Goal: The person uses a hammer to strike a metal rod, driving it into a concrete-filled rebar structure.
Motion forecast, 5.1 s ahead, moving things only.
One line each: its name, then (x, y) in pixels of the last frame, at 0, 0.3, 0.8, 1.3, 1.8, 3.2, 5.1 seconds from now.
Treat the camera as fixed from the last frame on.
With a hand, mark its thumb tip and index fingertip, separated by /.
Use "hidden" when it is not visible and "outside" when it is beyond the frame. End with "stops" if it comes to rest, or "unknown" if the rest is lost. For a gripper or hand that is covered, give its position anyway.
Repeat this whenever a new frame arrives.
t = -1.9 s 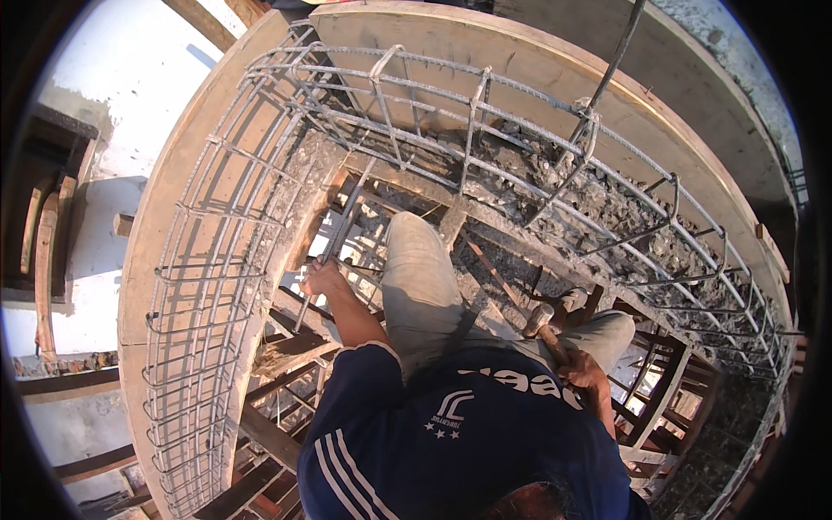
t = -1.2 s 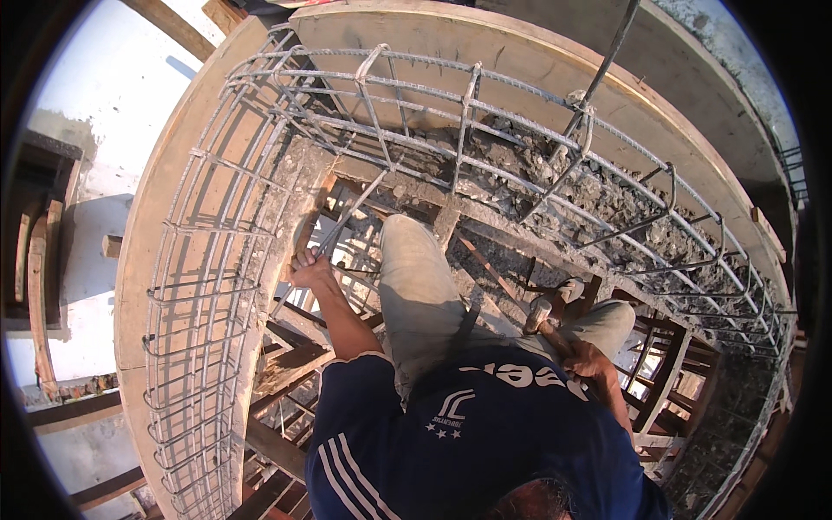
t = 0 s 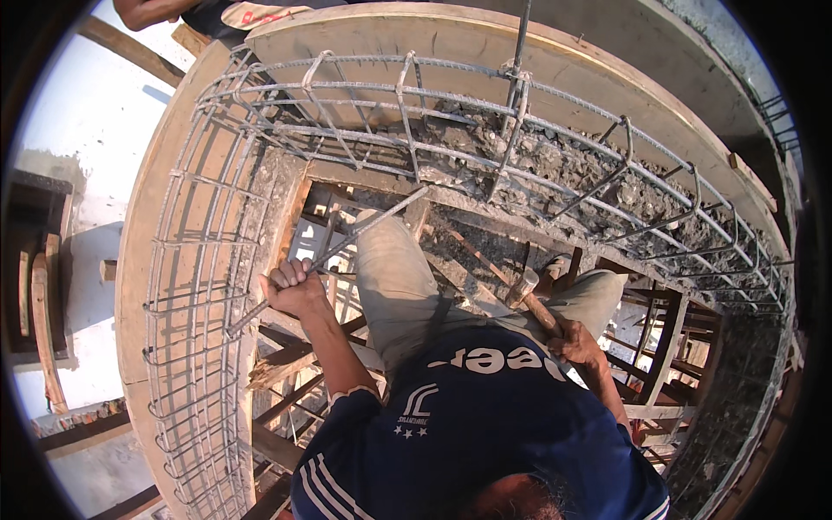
long ribbed steel rod (chisel): (325, 257) (324, 219) (423, 104) (512, 177) (502, 223) (534, 278) (508, 263)
small sledgehammer with wooden handle: (537, 308) (565, 297) (574, 283) (671, 363) hidden (673, 498) hidden
left hand: (258, 275)/(283, 288) (255, 200)/(311, 228) (458, 82)/(433, 130) (588, 200)/(535, 193) (543, 238)/(524, 226) (569, 312)/(544, 293) (560, 268)/(522, 267)
right hand: (552, 343)/(553, 339) (563, 342)/(569, 335) (571, 328)/(575, 304) unknown

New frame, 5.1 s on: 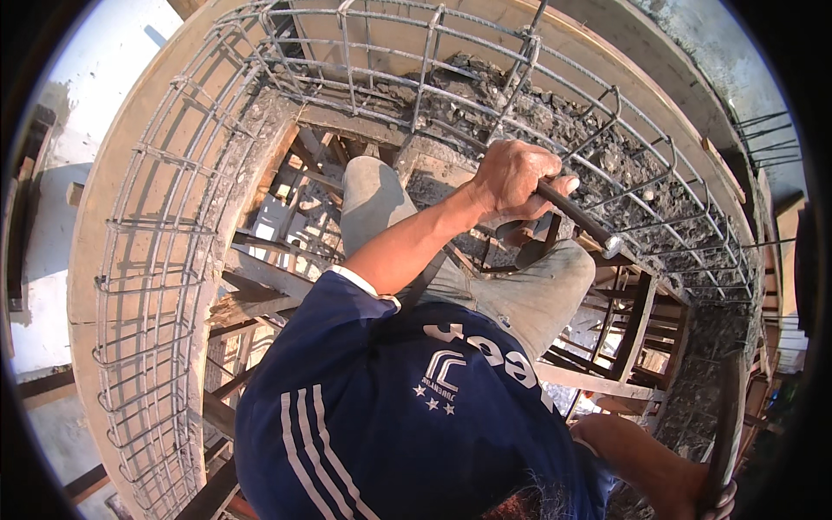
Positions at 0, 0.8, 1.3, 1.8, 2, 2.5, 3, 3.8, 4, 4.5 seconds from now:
long ribbed steel rod (chisel): (520, 178) (487, 149) (485, 136) (493, 142) (464, 120) (496, 146) (495, 151) (505, 162) (516, 188) (538, 189)
small sledgehammer with wooden handle: hidden (614, 293) (712, 416) hidden (612, 264) (699, 389) (741, 438) (610, 286) (606, 300) (565, 306)
left hand: (569, 184)/(533, 183) (531, 151)/(504, 160) (540, 113)/(510, 137) (542, 126)/(512, 148) (511, 103)/(489, 125) (550, 139)/(518, 153) (544, 150)/(517, 159) (553, 169)/(526, 169) (555, 206)/(541, 197) (592, 229)/(561, 213)

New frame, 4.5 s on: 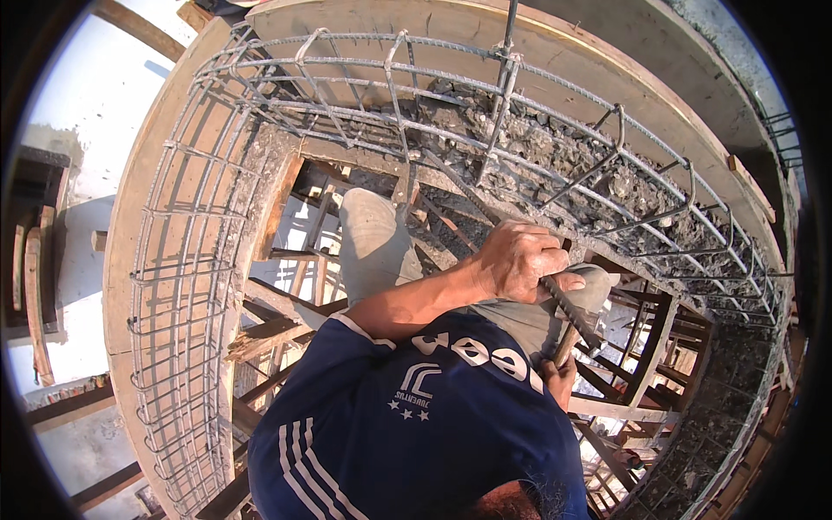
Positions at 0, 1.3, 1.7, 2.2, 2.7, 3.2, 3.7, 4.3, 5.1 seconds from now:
long ribbed steel rod (chisel): (517, 243) (526, 270) (520, 266) (515, 264) (513, 260) (528, 253) (517, 249) (515, 242) (478, 206)
small sledgehammer with wooden handle: (567, 341) (659, 446) (654, 417) (670, 464) (579, 381) (644, 486) (676, 485) (653, 479) (632, 352)
left hand: (577, 288)/(543, 270) (576, 308)/(549, 292) (573, 299)/(539, 285) (566, 298)/(535, 284) (561, 306)/(535, 292) (577, 267)/(545, 263) (570, 266)/(537, 262) (562, 251)/(529, 252) (538, 197)/(497, 199)
right hand: (547, 360)/(551, 354) (634, 439)/(656, 415) (637, 410)/(653, 396) (665, 456)/(685, 443) (572, 405)/(583, 392) (644, 456)/(642, 462) outside (663, 483)/(664, 482) (592, 344)/(606, 350)

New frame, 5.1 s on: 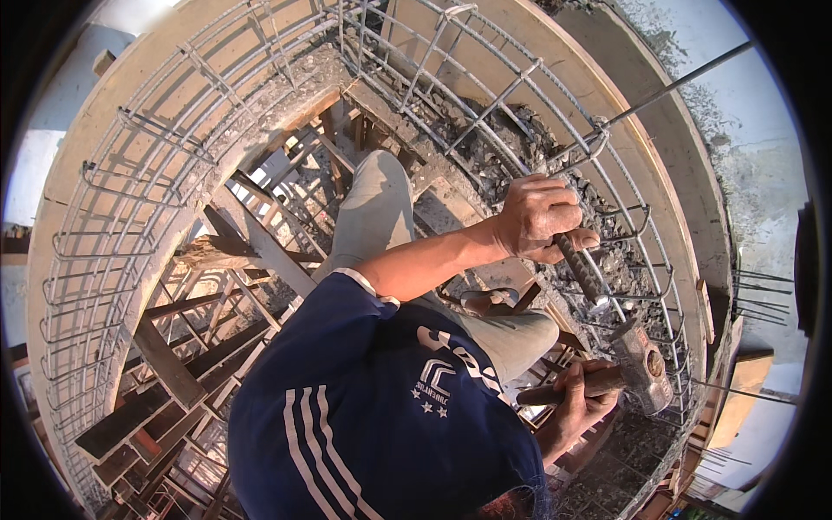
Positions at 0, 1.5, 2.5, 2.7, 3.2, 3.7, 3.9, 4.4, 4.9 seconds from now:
long ribbed steel rod (chisel): (543, 221) (537, 235) (479, 235) (481, 232) (481, 232) (481, 232) (481, 232) (476, 214) (498, 215)
small sledgehammer with wooden handle: (608, 378) (656, 423) (497, 358) (498, 351) (508, 347) (510, 342) (529, 335) (526, 280) (560, 276)
left hand: (593, 237)/(558, 223) (552, 262)/(546, 253) (491, 255)/(488, 243) (433, 131)/(424, 121) (413, 116)/(407, 110) (446, 223)/(458, 200) (482, 293)/(507, 272) (492, 266)/(495, 250) (523, 262)/(523, 254)
right hand: (578, 365)/(586, 374) (638, 393)/(652, 400) (483, 371)/(484, 366) (483, 362)/(484, 360) (495, 350)/(495, 350) (496, 348)/(496, 349) (507, 346)/(513, 346) (511, 289)/(511, 291) (545, 286)/(545, 288)

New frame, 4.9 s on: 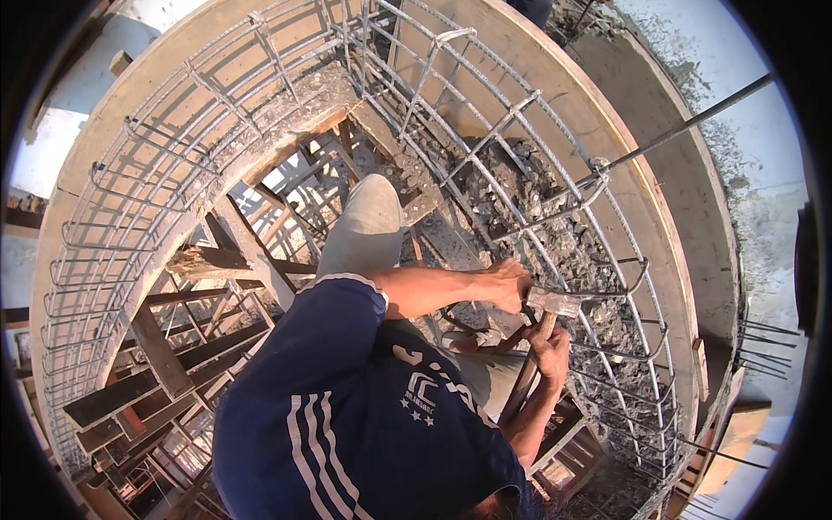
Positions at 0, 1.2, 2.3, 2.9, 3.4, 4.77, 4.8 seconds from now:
long ribbed steel rod (chisel): (491, 253) (476, 261) (458, 257) (464, 264) (528, 292) (456, 272) (453, 270)
small sledgehammer with wooden handle: (546, 325) (596, 505) (519, 402) (470, 374) (480, 382) stops
left hand: (512, 304)/(513, 295) (507, 300)/(490, 281) (489, 282)/(464, 268) (490, 305)/(475, 283) (545, 359)/(543, 344) (477, 361)/(466, 327) (473, 363)/(462, 329)
right hand: (528, 334)/(529, 335) outside (512, 411)/(529, 402) (464, 385)/(475, 377) (469, 388)/(469, 388) stops

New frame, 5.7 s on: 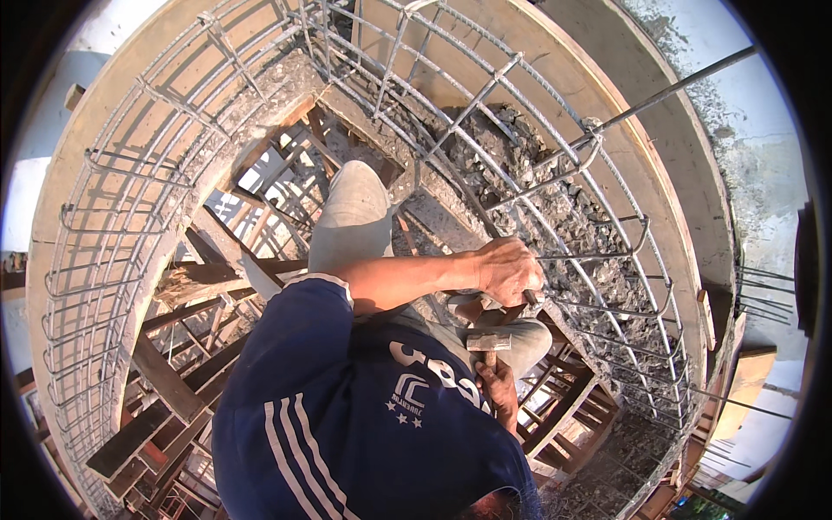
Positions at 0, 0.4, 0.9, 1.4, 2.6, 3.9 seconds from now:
long ribbed steel rod (chisel): (494, 234) (494, 245) (482, 247) (495, 239) (471, 252) (473, 245)
small sledgehammer with wooden handle: (490, 360) (492, 357) (505, 376) (539, 348) (489, 360) (492, 358)
left hand: (522, 298)/(527, 291) (516, 322)/(523, 311) (501, 314)/(504, 304) (523, 294)/(522, 282) (499, 304)/(495, 292) (496, 304)/(498, 292)
right hand: (480, 361)/(477, 363) (482, 361)/(480, 362) (494, 378)/(494, 382) (522, 349)/(525, 353) (479, 362)/(479, 364) (481, 359)/(477, 356)

